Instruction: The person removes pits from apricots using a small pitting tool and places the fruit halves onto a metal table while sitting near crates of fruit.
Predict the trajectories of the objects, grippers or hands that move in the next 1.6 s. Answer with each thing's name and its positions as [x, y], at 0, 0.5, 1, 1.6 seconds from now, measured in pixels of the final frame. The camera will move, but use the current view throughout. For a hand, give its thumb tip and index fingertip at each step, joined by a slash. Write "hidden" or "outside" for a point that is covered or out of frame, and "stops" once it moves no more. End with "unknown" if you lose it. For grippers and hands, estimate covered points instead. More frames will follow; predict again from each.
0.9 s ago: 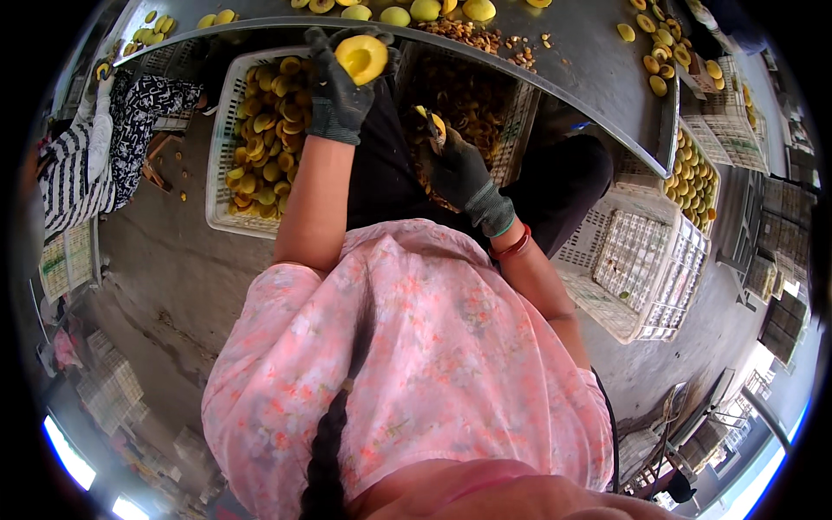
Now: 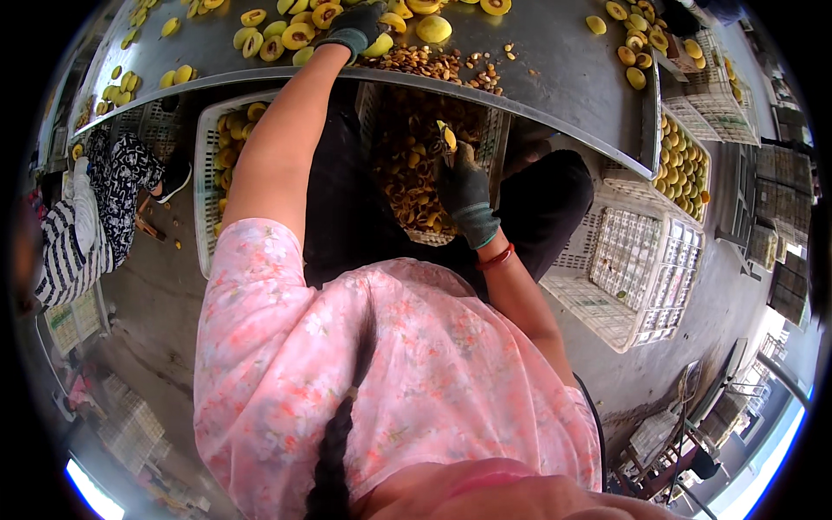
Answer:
orange apricot half with pit: [391, 22] [382, 50] [416, 121] [415, 137]
small metal pitting tool: [446, 143] [439, 141] [436, 146] [426, 147]
left hand: [384, 15]/[383, 4] [371, 52]/[380, 41] [407, 124]/[419, 98] [405, 132]/[416, 104]
right hand: [440, 158]/[453, 148] [430, 153]/[443, 129] [420, 166]/[427, 154] [414, 176]/[416, 160]

